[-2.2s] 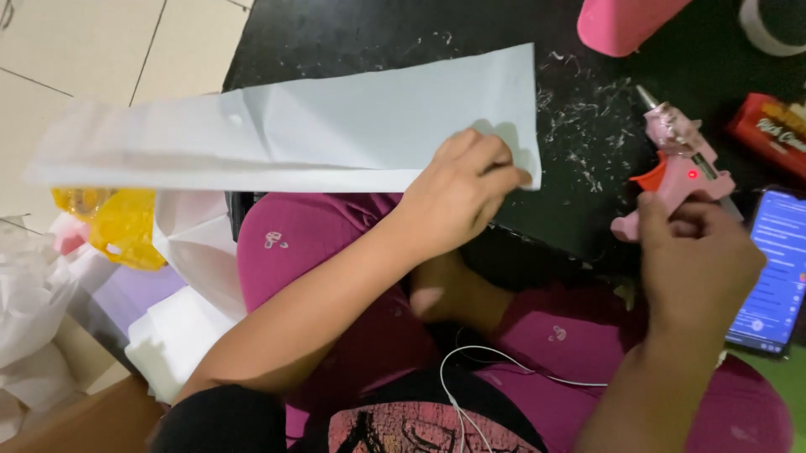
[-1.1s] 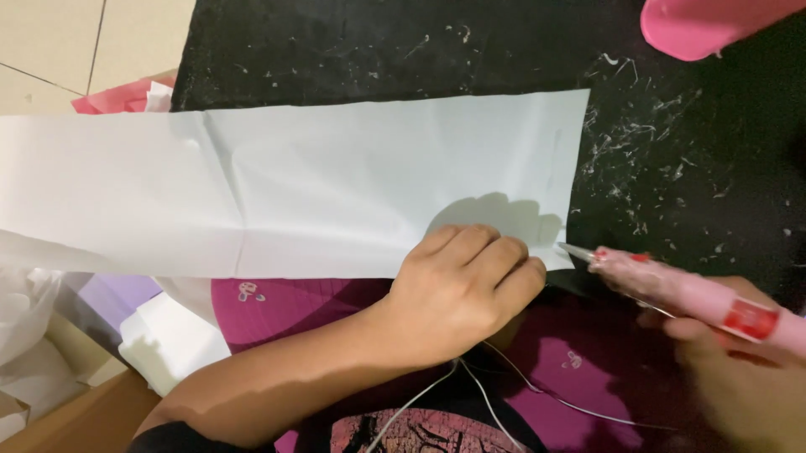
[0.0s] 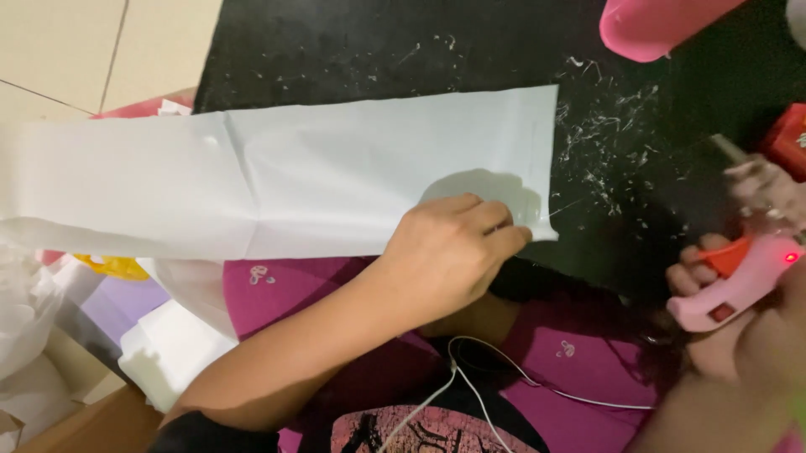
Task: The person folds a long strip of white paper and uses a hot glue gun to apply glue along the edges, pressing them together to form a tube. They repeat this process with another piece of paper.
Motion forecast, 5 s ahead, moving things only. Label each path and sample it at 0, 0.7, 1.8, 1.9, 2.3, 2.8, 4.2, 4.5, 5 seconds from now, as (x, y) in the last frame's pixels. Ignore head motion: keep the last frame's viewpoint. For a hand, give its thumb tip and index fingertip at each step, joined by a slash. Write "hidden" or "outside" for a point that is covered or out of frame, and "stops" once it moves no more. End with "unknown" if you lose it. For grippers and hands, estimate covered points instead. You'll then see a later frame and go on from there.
long white paper strip: (249, 184) (250, 199) (261, 191) (258, 190) (268, 190) (268, 197) (230, 201) (237, 197) (242, 200)
pink hot glue gun: (771, 239) (758, 225) (758, 225) (758, 225) (758, 225) (758, 225) (762, 204) (770, 224) (667, 253)
left hand: (502, 239)/(517, 230) (505, 224)/(520, 212) (525, 214)/(518, 214) (526, 215)/(521, 212) (529, 219)/(514, 216) (531, 234)/(530, 212) (481, 255)/(499, 239) (475, 249)/(503, 229) (478, 251)/(511, 231)
right hand: (805, 255)/(744, 223) (577, 258)/(582, 235) (548, 231)/(553, 198) (553, 237)/(554, 199) (548, 231)/(551, 200) (546, 233)/(557, 201) (727, 244)/(792, 267) (725, 288)/(744, 229) (657, 276)/(635, 273)

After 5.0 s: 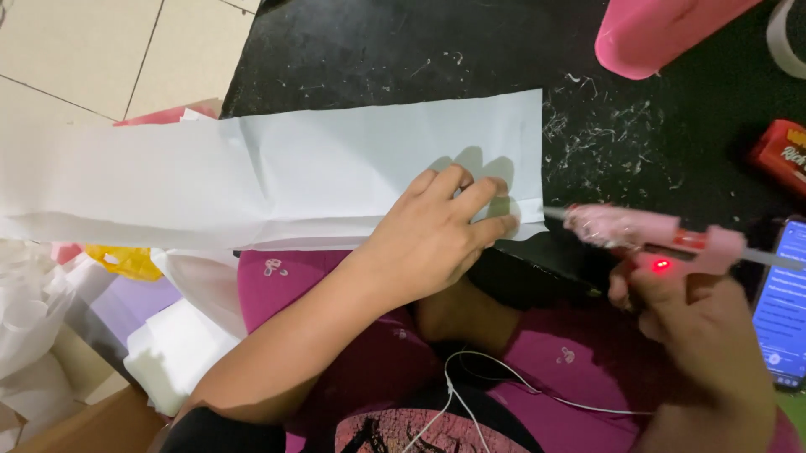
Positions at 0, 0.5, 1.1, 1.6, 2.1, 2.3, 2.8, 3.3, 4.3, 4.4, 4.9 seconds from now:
long white paper strip: (262, 182) (260, 180) (264, 190) (268, 183) (270, 185) (272, 190) (267, 194) (267, 190) (366, 216) (372, 222) (381, 179)
pink hot glue gun: (652, 242) (643, 242) (719, 184) (762, 188) stops
left hand: (480, 237)/(511, 217) (485, 237)/(511, 217) (490, 212)/(498, 195) (497, 210)/(488, 205) (495, 206)/(484, 205) (496, 209)/(488, 205) (499, 212)/(495, 205) (497, 247)/(503, 206) (567, 382)/(544, 377) (566, 393)/(544, 383) (545, 321)/(533, 304)
right hand: (644, 264)/(624, 263) (628, 272)/(616, 285) (706, 249)/(730, 225) (519, 236)/(524, 198) (520, 230)/(528, 191) (522, 232)/(529, 192) (525, 231)/(533, 193) (589, 318)/(597, 309) (557, 325)/(551, 307) (554, 327)/(555, 320) (557, 315)/(555, 307)

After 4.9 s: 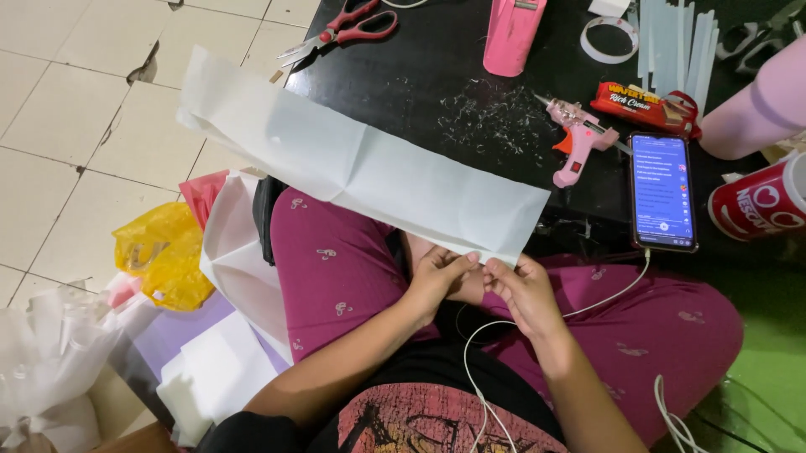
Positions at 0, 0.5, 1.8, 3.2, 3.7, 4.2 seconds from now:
long white paper strip: (353, 165) (341, 161) outside hidden hidden hidden
long white paper strip: hidden hidden hidden (293, 184) (299, 209) (305, 224)
left hand: (477, 255)/(472, 255) (489, 272)/(484, 261) outside/(28, 281) unknown
right hand: (490, 260)/(490, 259) (499, 257)/(501, 262) (479, 278)/(471, 273) (467, 263)/(475, 259) (515, 252)/(521, 227) (573, 132)/(588, 122)

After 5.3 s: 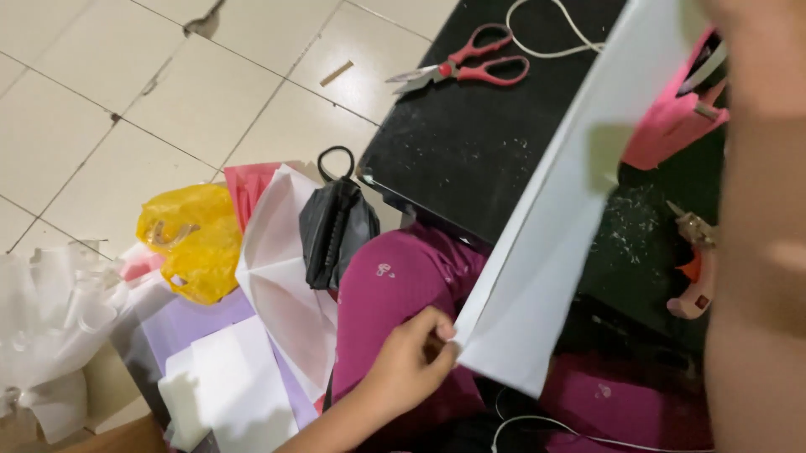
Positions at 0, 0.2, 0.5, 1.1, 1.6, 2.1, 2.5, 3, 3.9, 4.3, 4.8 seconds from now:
long white paper strip: (582, 170) (559, 162) (555, 175) (548, 180) (550, 178) (553, 180) (546, 192) (550, 185) (541, 189) (544, 194) (545, 196)
pink hot glue gun: (703, 249) (703, 249) (703, 249) (703, 249) (703, 249) (703, 249) (703, 249) (703, 249) (703, 204) (580, 178) (578, 180)
left hand: (451, 352)/(449, 339) (469, 339)/(473, 324) (465, 343)/(469, 317) (439, 361)/(450, 335) (429, 361)/(444, 335) (539, 166)/(523, 150) (498, 172)/(510, 161) (504, 188)/(503, 159) (501, 193)/(496, 142) (506, 189)/(500, 141) (509, 189)/(504, 140)

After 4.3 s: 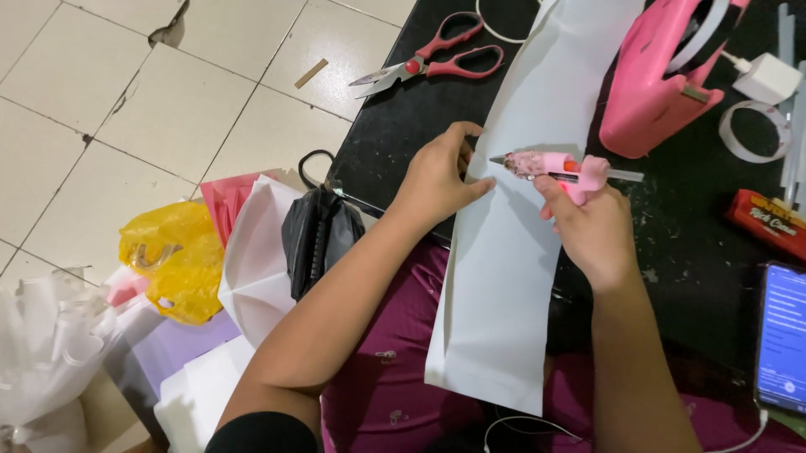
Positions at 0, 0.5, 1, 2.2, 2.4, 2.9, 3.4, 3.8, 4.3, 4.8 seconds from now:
long white paper strip: (526, 189) (527, 191) (531, 181) (530, 167) (529, 166) (531, 170) (529, 173) (532, 164) (532, 161) (424, 274)
pink hot glue gun: (563, 171) (560, 174) (634, 198) (678, 232) stops
left hand: (486, 185)/(477, 134) (488, 185)/(481, 133) (489, 189)/(485, 135) (487, 174)/(502, 146) (486, 179)/(504, 141) (489, 182)/(503, 142) (492, 181)/(497, 117) (492, 175)/(497, 113) (499, 237)/(473, 194) (331, 338)/(359, 275)
right hand: (544, 177)/(546, 214) (537, 177)/(560, 210) (654, 207)/(625, 207) (528, 110)/(518, 91) (525, 109)/(521, 92) (510, 115)/(526, 80) (493, 164)/(506, 162) (495, 146)/(509, 151) (528, 120)/(523, 131) (609, 253)/(601, 259)

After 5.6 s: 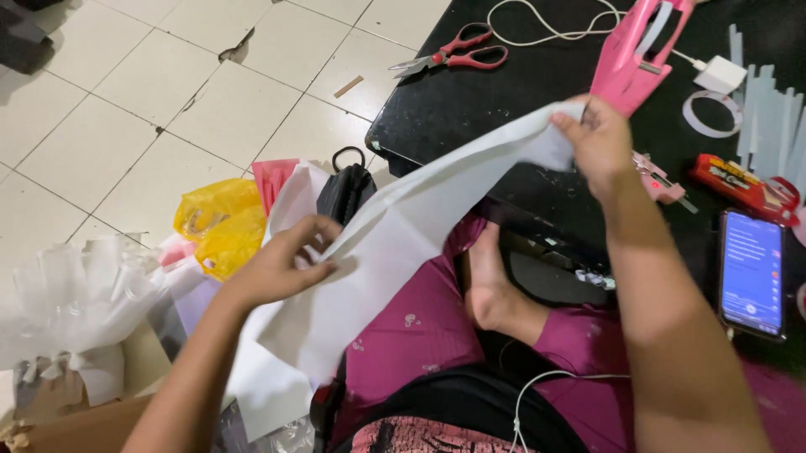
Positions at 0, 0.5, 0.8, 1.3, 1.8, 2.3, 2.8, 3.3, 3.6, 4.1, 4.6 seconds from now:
long white paper strip: (409, 216) (517, 112) (510, 127) (511, 139) (512, 147) (509, 153) (509, 155) (510, 145) (512, 131) stops
pink hot glue gun: (656, 180) (656, 180) (656, 180) (674, 204) (590, 156) (531, 144) (534, 154) (636, 188) (654, 194) stops
left hand: (330, 267)/(338, 232) (477, 133)/(474, 89) (477, 123)/(470, 108) (466, 126)/(463, 127) (474, 141)/(473, 121) (476, 139)/(473, 121) (474, 142)/(472, 115) (474, 136)/(470, 108) (470, 117)/(463, 102) (455, 107)/(451, 102) (452, 109)/(449, 105)
right hand: (555, 116)/(561, 107) outside (658, 179)/(679, 185) (664, 227)/(689, 223) (574, 167)/(576, 163) (515, 142)/(534, 160) (520, 150)/(539, 169) (642, 191)/(630, 191) (667, 222)/(667, 204) outside (805, 279)/outside

